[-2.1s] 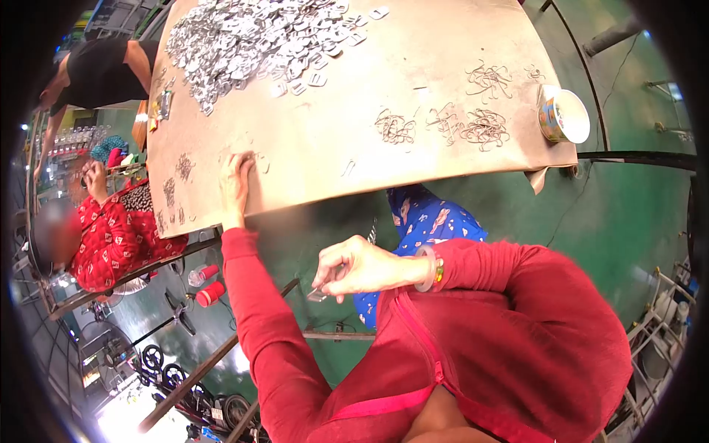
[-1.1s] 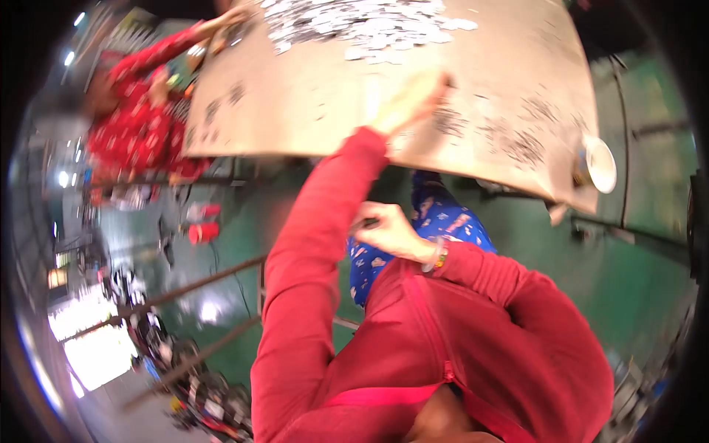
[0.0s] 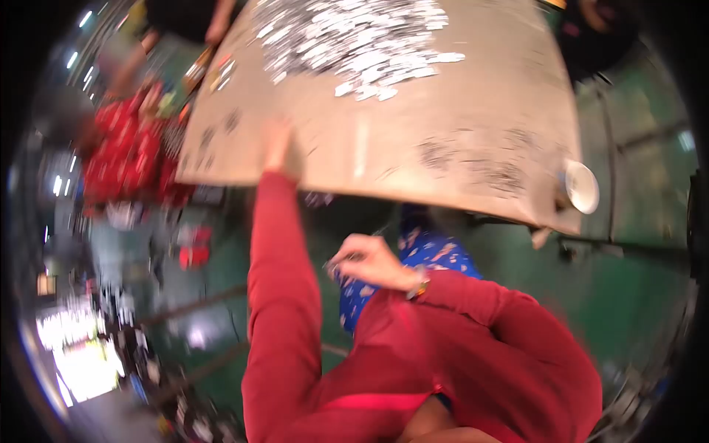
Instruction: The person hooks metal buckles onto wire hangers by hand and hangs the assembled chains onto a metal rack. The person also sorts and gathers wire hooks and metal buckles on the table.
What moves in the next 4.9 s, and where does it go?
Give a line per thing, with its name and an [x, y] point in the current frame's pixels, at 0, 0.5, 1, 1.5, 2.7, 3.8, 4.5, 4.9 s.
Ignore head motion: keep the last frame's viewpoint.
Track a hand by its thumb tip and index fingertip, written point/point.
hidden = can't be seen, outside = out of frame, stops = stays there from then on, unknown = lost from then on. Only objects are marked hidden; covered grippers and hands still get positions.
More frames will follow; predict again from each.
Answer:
chain of metal buckles: [349, 258] [342, 258] [373, 236] hidden [314, 275] outside outside hidden
single wire hook: [533, 65] [533, 65] [533, 65] [530, 64] [213, 380] hidden hidden hidden
left hand: [287, 121]/[284, 120] [312, 119]/[307, 116] [472, 91]/[473, 87] [527, 48]/[528, 45] [218, 384]/[214, 380] unknown
right hand: [346, 266]/[338, 262] [353, 272]/[346, 270] [358, 245]/[350, 243] [369, 243]/[362, 243] [233, 331]/[211, 317] [319, 206]/[317, 204] [321, 202]/[319, 197] unknown

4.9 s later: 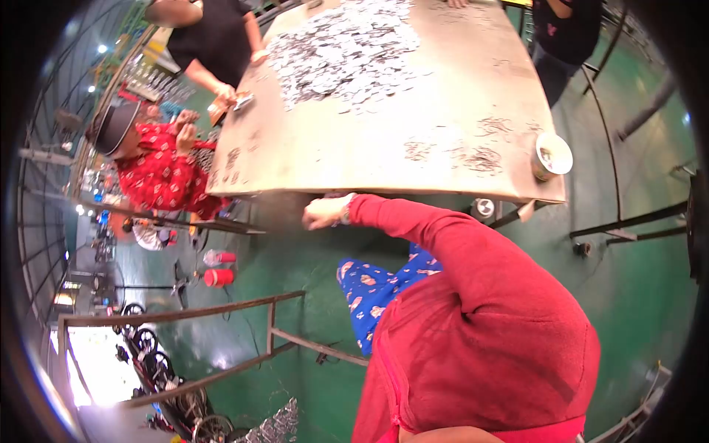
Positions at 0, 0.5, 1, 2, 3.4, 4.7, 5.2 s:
bunch of wire hooks: [483, 161] [483, 161] [483, 161] [483, 164] [497, 162] [292, 129] [299, 129]

